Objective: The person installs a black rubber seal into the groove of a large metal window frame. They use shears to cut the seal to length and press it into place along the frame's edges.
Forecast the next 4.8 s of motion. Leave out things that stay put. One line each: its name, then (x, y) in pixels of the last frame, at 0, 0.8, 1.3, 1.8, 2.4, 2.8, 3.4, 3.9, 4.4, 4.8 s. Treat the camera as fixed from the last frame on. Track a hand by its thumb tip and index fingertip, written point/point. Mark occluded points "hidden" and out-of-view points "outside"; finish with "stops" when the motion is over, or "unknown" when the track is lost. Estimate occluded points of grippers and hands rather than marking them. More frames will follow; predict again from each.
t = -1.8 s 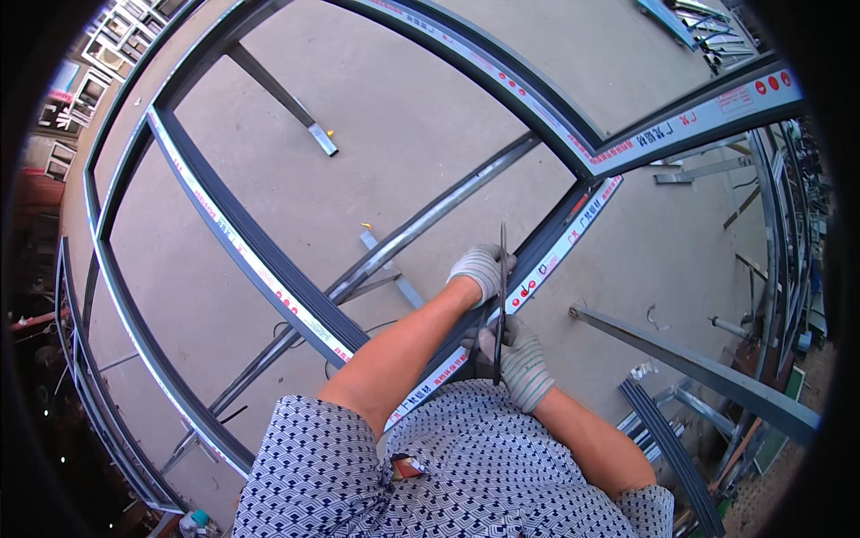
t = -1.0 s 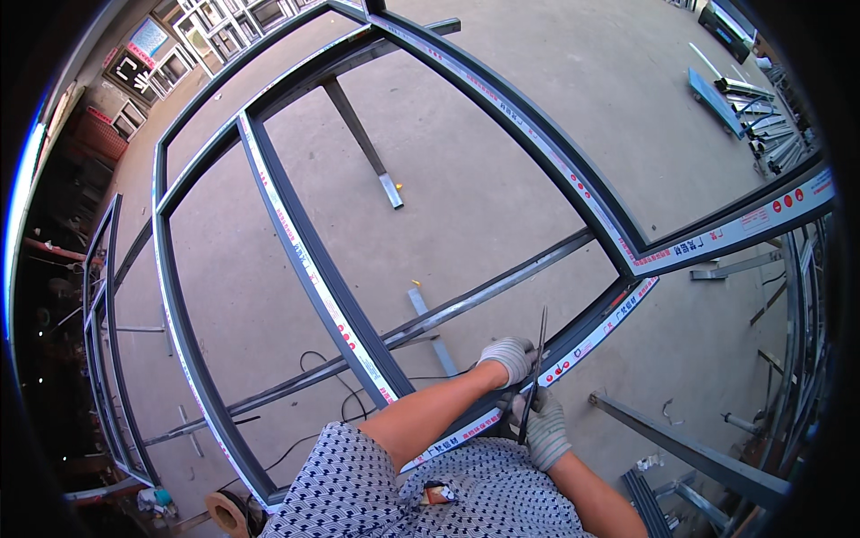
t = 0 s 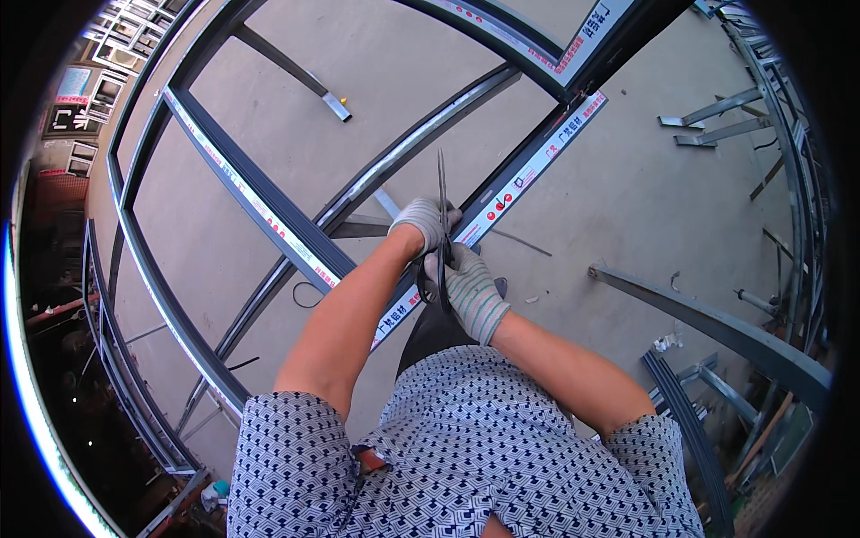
large black-handled shears: (443, 237) (456, 261) (448, 265) (444, 270) (434, 272) (432, 273) (428, 279) (435, 277) (473, 275) (490, 278)
black rubber seal strip: (457, 219) (456, 239) (451, 246) (445, 252) (434, 264) (427, 273) (417, 283) (410, 292) (404, 296) (398, 301)
left hand: (457, 216)/(448, 217) (462, 222)/(451, 221) (454, 230)/(448, 231) (443, 239)/(439, 238) (436, 252)/(431, 250) (430, 256)/(425, 255) (421, 267)/(417, 264) (414, 274)/(410, 272) (402, 283)/(399, 278) (398, 288)/(396, 277)
right hand: (423, 258)/(426, 251) (436, 278)/(438, 276) (429, 286)/(431, 280) (423, 289)/(426, 281) (412, 293)/(419, 282) (410, 297)/(419, 286) (409, 302)/(418, 290) (418, 295)/(420, 291) (455, 291)/(455, 293) (475, 295)/(476, 300)

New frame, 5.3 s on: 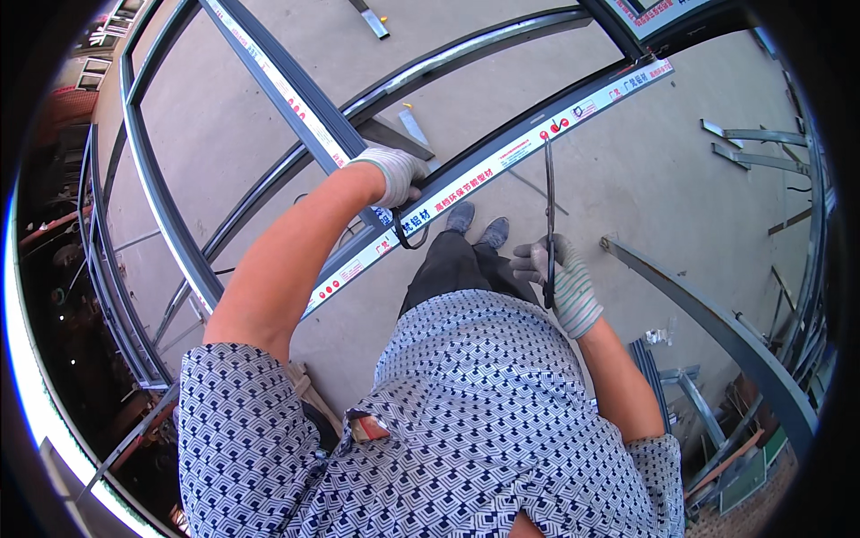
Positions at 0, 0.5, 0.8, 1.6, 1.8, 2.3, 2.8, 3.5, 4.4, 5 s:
large black-handled shears: (551, 226) (539, 243) (508, 254) (497, 202) (499, 192) (500, 173) (505, 171) (502, 245) (483, 243) (473, 235)
black rubber seal strip: (403, 219) (397, 213) (393, 213) (402, 188) (406, 184) (409, 180) (413, 180) (423, 183) (425, 185) (414, 189)
left hand: (413, 196)/(414, 186) (399, 182)/(390, 180) (381, 202)/(377, 195) (402, 209)/(390, 211) (401, 209)/(390, 217) (397, 214)/(385, 223) (397, 208)/(385, 220) (419, 197)/(416, 207) (426, 210)/(424, 227) (416, 213)/(413, 228)
right hand: (536, 243)/(533, 249) (528, 261)/(531, 274) (498, 269)/(513, 283) (497, 222)/(512, 230) (502, 214)/(510, 214) (507, 192)/(513, 195) (508, 185)/(514, 192) (499, 255)/(517, 279) (475, 254)/(488, 271) (471, 244)/(494, 264)

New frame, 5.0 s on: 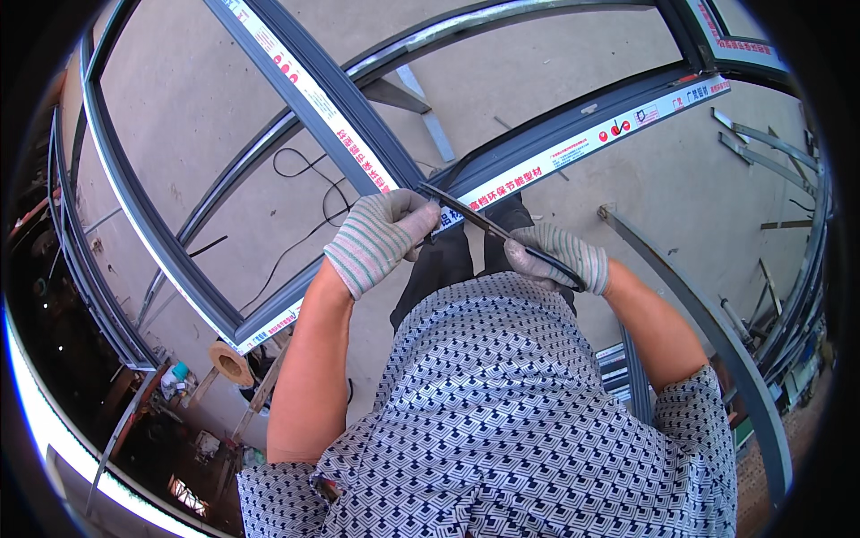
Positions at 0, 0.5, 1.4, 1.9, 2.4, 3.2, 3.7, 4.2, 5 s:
large black-handled shears: (503, 235) (507, 230) (354, 256) (353, 258) (344, 262) stops
black rubber seal strip: (441, 179) (440, 175) (494, 137) (429, 180) (417, 170) (398, 193) (395, 197) (388, 198) (383, 197)
left hand: (439, 207)/(430, 222) (439, 211)/(426, 224) (312, 234)/(354, 239) (312, 243)/(347, 244) (297, 249)/(331, 247) stops
right hand: (502, 248)/(522, 268) (502, 247)/(520, 263) (427, 208)/(427, 186) (445, 177)/(453, 169) (434, 183)/(441, 180) (420, 195)/(433, 185) (417, 200)/(429, 184) (408, 205)/(427, 185) (418, 194)/(432, 178)

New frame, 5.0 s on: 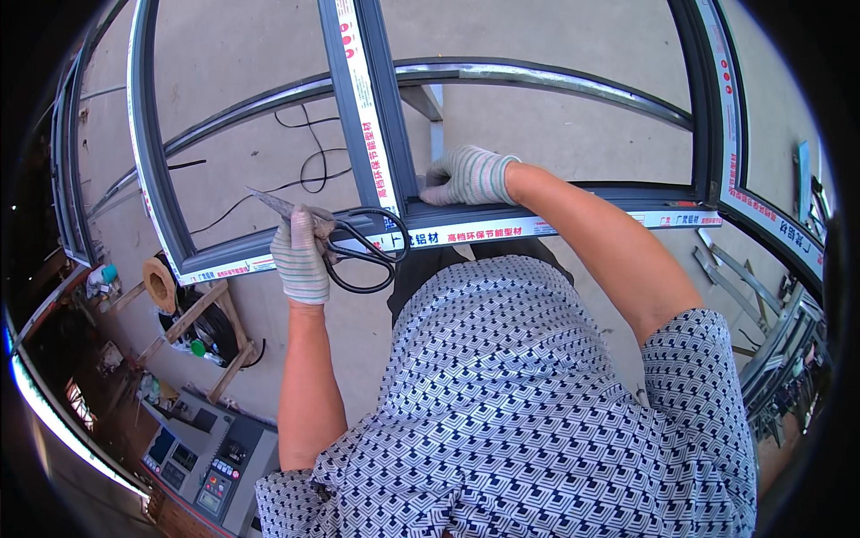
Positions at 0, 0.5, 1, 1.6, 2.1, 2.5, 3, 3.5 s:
large black-handled shears: (332, 234) (332, 232) (335, 232) (344, 228) (351, 226) (400, 201) (464, 159) (472, 141)
black rubber seal strip: (421, 200) (416, 202) (460, 194) (575, 225) stops
left hand: (299, 206)/(325, 217) (297, 203)/(322, 215) (301, 204)/(327, 215) (310, 201)/(334, 214) (325, 195)/(349, 212) (379, 175)/(400, 189) (408, 181)/(434, 168) (430, 208)/(437, 161)
right hand: (423, 198)/(437, 188) (412, 200)/(425, 187) (503, 192)/(511, 191) (613, 181)/(615, 180) (567, 155)/(570, 151) (430, 249)/(450, 219) (468, 203)/(472, 182) (454, 206)/(459, 193)

